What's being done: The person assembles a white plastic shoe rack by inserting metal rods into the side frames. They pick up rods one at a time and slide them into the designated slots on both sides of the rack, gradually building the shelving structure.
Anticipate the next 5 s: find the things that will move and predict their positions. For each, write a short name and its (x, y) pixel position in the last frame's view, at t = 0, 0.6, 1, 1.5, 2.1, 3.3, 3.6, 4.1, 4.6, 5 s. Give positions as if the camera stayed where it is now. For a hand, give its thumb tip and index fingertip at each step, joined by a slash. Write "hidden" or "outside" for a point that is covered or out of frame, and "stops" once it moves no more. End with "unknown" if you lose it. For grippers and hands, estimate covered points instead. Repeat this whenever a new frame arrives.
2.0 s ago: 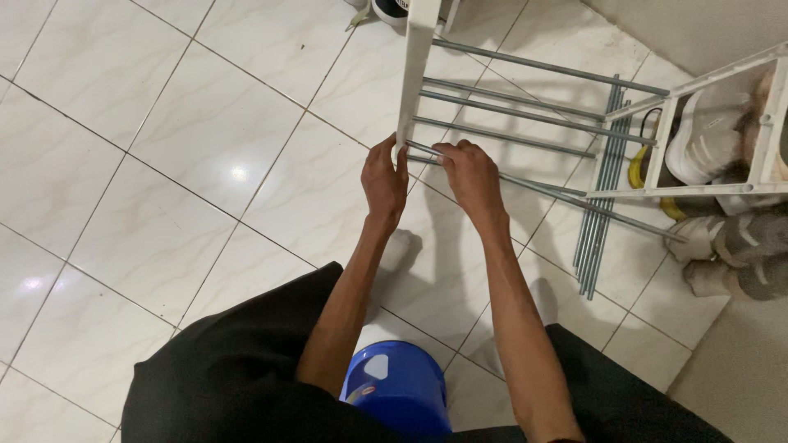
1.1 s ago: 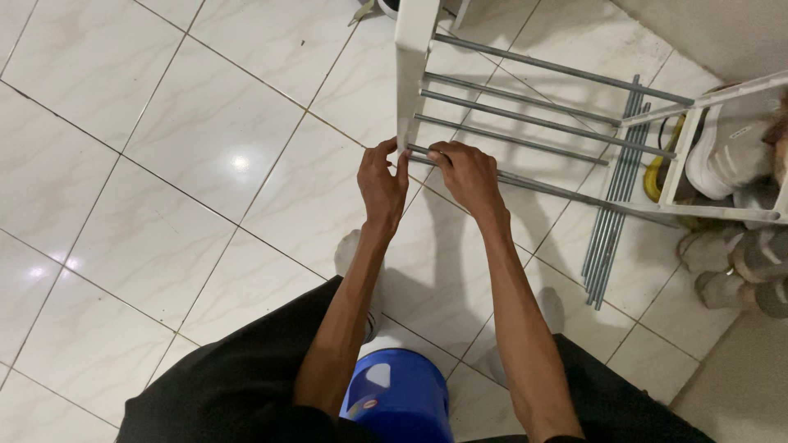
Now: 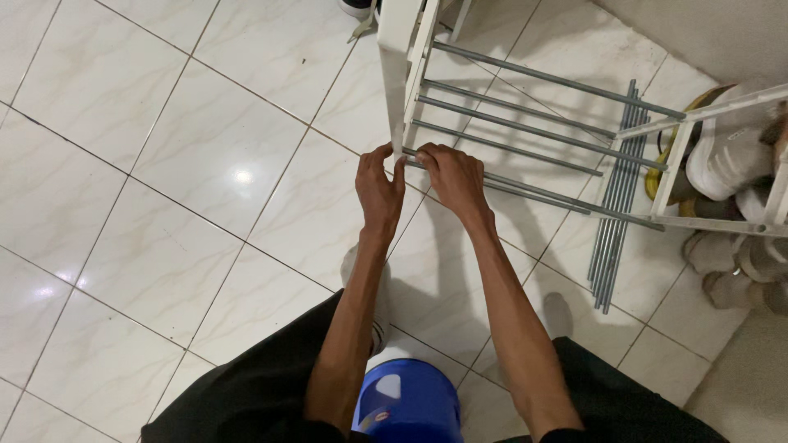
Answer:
gray metal rod: (533, 190) (529, 189) (535, 190) (534, 186) (533, 193) (532, 194) (528, 193) (521, 188) (504, 185) (508, 183)
white plastic rack side frame: (757, 162) (757, 162) (757, 162) (757, 162) (757, 162) (757, 162) (757, 162) (757, 162) outside outside
left hand: (401, 159)/(393, 147) (402, 154)/(395, 146) (403, 153)/(396, 147) (400, 154)/(394, 146) (409, 158)/(395, 147) (405, 160)/(392, 150) (430, 177)/(422, 179) (553, 203)/(556, 199) (622, 232)/(638, 220) (628, 227)/(634, 224)
right hand: (420, 153)/(421, 157) (429, 160)/(433, 153) (430, 155)/(431, 157) (422, 158)/(427, 149) (425, 154)/(426, 159) (421, 159)/(429, 160) (456, 162)/(459, 164) (600, 209)/(606, 213) (648, 226)/(664, 220) (652, 229)/(671, 218)

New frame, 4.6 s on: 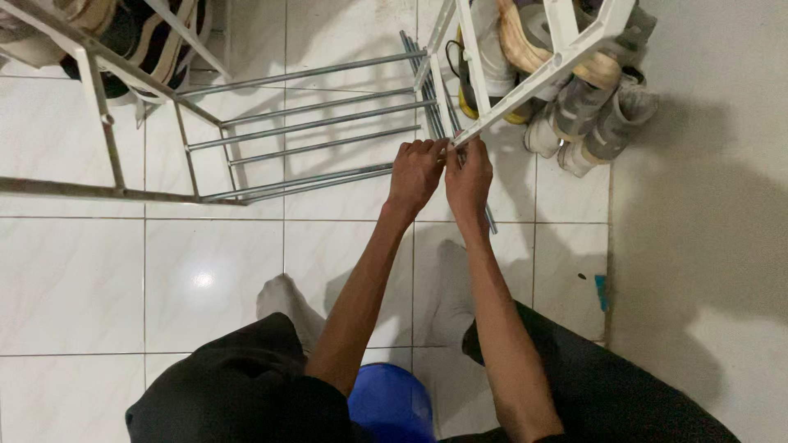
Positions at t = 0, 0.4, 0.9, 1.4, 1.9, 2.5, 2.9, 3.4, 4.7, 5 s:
left hand: (443, 159)/(447, 143) (442, 153)/(448, 148) (444, 155)/(452, 145) (439, 153)/(451, 142) (432, 154)/(432, 146) (422, 152)/(415, 156) (423, 153)/(415, 150) (366, 163)/(367, 158) (371, 170)/(364, 168) (375, 166)/(367, 169)
right hand: (452, 145)/(460, 133) (454, 145)/(461, 128) (458, 146)/(464, 127) (459, 147)/(467, 128) (460, 147)/(468, 129) (460, 145)/(465, 128) (452, 153)/(465, 147) (388, 165)/(385, 150) (377, 170)/(382, 161) (378, 169)/(383, 163)

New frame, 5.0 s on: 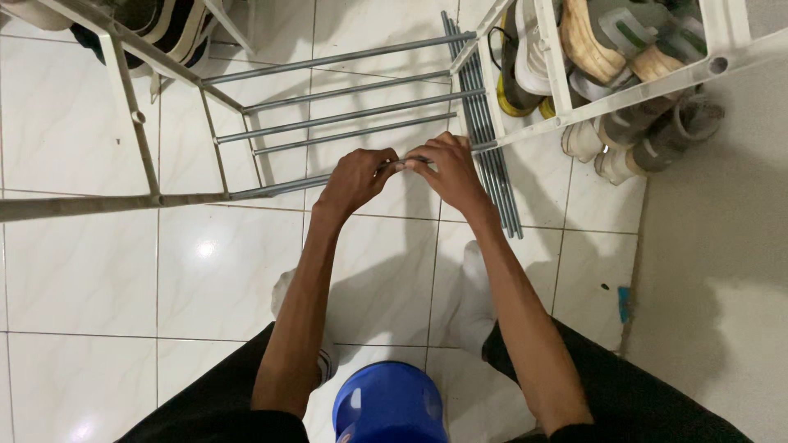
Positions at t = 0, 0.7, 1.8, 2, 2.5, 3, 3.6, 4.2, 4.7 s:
gray metal rod: (363, 171) (358, 168) (368, 167) (367, 166) (376, 169) (379, 169) (379, 167) (376, 167) (370, 166)
white plastic rack side frame: (138, 117) (138, 117) (138, 117) (138, 117) (119, 136) (143, 132) (165, 126) (171, 122) (165, 105)
left hand: (402, 164)/(393, 165) (404, 160)/(392, 164) (313, 180)/(307, 174) (268, 193)/(257, 196) (247, 200)/(235, 188) (250, 200)/(240, 189) (252, 199)/(239, 187) (246, 198)/(235, 189) (260, 199)/(239, 190)
right hand: (406, 166)/(411, 160) (498, 139)/(511, 118) (334, 184)/(330, 166) (303, 191)/(298, 175) (261, 196)/(261, 196) (262, 197)/(268, 190) (272, 194)/(287, 189) (276, 193)/(290, 187) (282, 181)/(303, 175)

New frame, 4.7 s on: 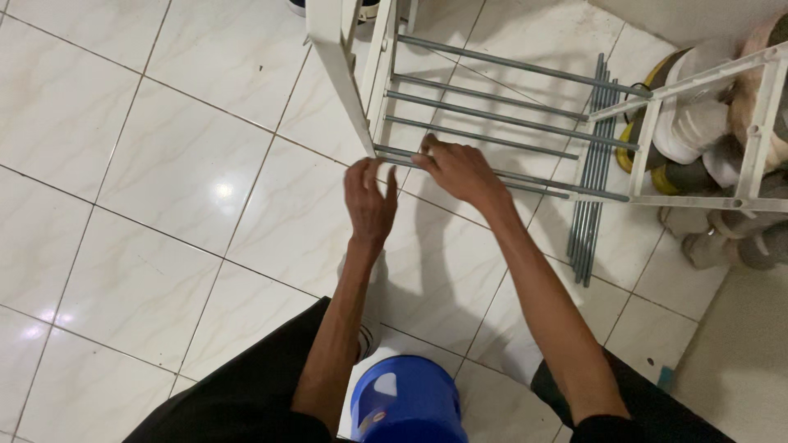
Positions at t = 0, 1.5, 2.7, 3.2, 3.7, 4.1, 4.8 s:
white plastic rack side frame: (355, 59) (355, 59) (355, 59) (367, 48) (368, 54) (370, 52) (384, 55)
left hand: (393, 166)/(381, 151) (442, 170)/(447, 164) (444, 156)/(437, 152) (382, 148)/(369, 134) (378, 153)/(375, 135) (381, 151)/(374, 136) (382, 154)/(380, 136)
right hand: (415, 157)/(428, 158) (462, 173)/(485, 174) (465, 158)/(470, 166) (390, 155)/(395, 142) (389, 153)/(391, 149) (390, 153)/(391, 141) (393, 154)/(395, 156)

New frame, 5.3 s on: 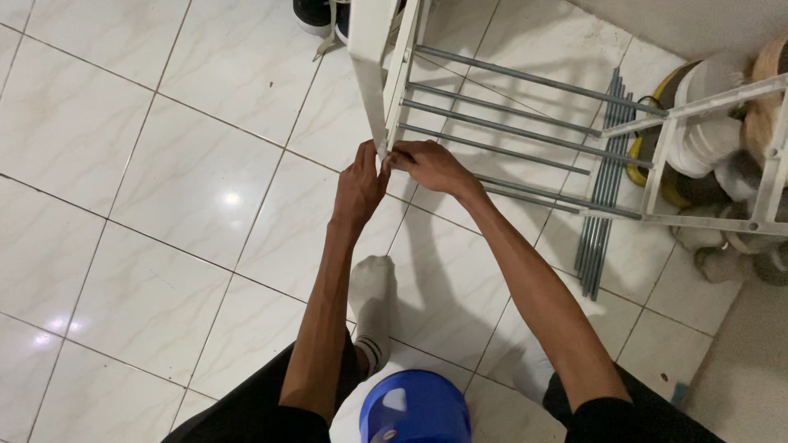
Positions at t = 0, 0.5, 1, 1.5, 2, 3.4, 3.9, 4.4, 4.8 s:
white plastic rack side frame: (384, 62) (378, 57) (373, 55) (367, 53) (362, 57) (359, 63) (358, 64) (359, 59) (360, 56)
right hand: (389, 155)/(390, 160) (431, 167)/(439, 156) (463, 173)/(482, 181) (465, 173)/(482, 187) (409, 168)/(415, 148) (390, 163)/(398, 161) (408, 160)/(400, 150) (396, 156)/(403, 162) (406, 161)/(419, 159)

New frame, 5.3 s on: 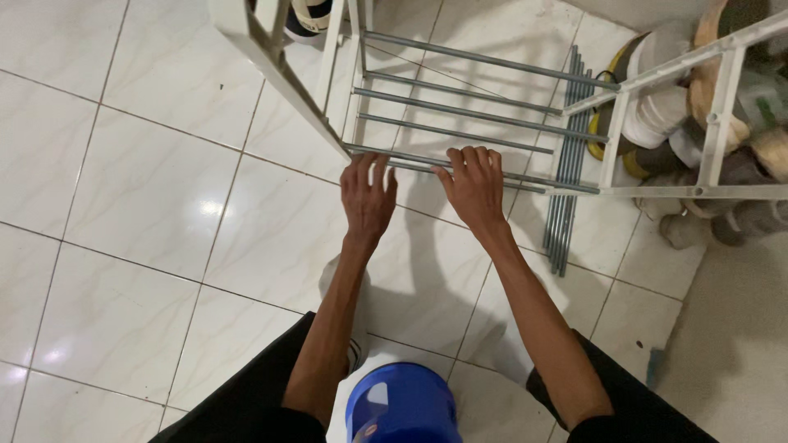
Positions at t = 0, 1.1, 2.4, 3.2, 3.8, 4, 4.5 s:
white plastic rack side frame: (323, 59) (323, 59) (312, 76) (321, 78) (322, 77) (321, 78) (308, 74)
left hand: (391, 170)/(385, 154) (450, 167)/(442, 167) (340, 172)/(335, 148) (341, 172)/(336, 154) stops
right hand: (435, 169)/(450, 155) (461, 170)/(467, 179) (359, 172)/(375, 176) (348, 167)/(354, 181) (356, 171)/(362, 169) (359, 174)/(363, 170) (362, 177)/(376, 170)

